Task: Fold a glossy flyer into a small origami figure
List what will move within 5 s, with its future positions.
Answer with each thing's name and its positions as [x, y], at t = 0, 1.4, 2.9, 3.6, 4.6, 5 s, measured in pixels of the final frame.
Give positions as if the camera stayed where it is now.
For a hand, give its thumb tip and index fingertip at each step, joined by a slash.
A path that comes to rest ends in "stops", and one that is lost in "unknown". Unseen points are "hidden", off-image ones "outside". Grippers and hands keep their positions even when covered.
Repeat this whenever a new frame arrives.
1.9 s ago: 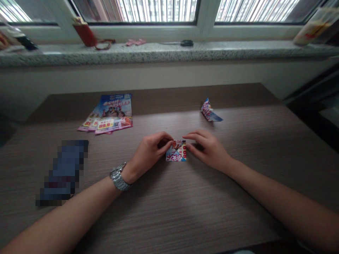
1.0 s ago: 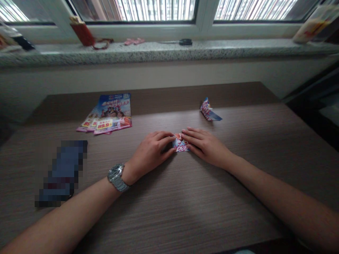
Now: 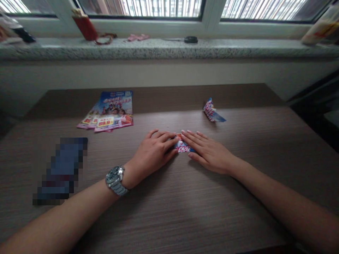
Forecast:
left hand: [177, 150]/[182, 141] [174, 158]/[183, 149] [175, 149]/[180, 144] [173, 146]/[171, 145] [176, 147]/[178, 139] [176, 148]/[176, 144]
right hand: [189, 155]/[180, 137] [192, 147]/[185, 131] [196, 143]/[192, 143] [190, 144]/[186, 141] [187, 146]/[182, 137] [188, 146]/[187, 142]

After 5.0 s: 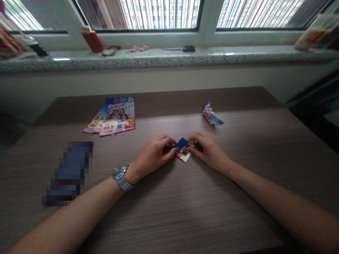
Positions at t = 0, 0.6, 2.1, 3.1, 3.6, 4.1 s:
left hand: [176, 150]/[177, 147] [174, 150]/[175, 150] [174, 154]/[179, 151] [176, 157]/[185, 150] [177, 160]/[184, 154] [176, 161]/[184, 153]
right hand: [188, 148]/[187, 145] [195, 146]/[189, 147] [192, 160]/[185, 156] [191, 155]/[182, 149] [191, 153]/[185, 147] [189, 161]/[179, 152]

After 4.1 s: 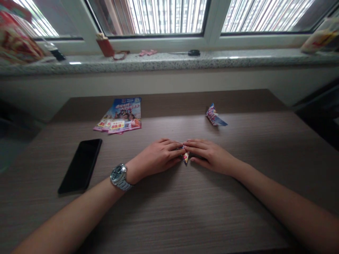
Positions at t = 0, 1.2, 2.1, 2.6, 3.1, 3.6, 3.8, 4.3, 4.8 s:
small folded colorful flyer paper: [185, 155] [184, 154] [185, 146] [189, 150] [190, 150] [188, 147] [190, 146] [189, 150] [189, 152]
left hand: [180, 159]/[188, 152] [138, 150]/[132, 135] [183, 161]/[188, 151] [181, 159]/[190, 155] [182, 156]/[186, 152] [182, 152]/[184, 147] [183, 149]/[184, 145] [182, 150]/[182, 147] [182, 151]/[181, 147]
right hand: [193, 160]/[183, 151] [193, 160]/[182, 151] [191, 156]/[185, 148] [190, 152]/[185, 145] [189, 154]/[189, 146] [191, 151]/[193, 142] [191, 151]/[194, 142] [191, 150]/[189, 142] [191, 147]/[192, 150]

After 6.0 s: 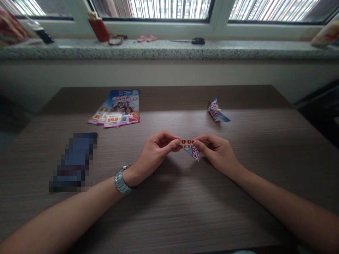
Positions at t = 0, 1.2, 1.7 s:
left hand: [181, 143]/[179, 143] [184, 147]/[182, 146] [186, 149]/[185, 149]

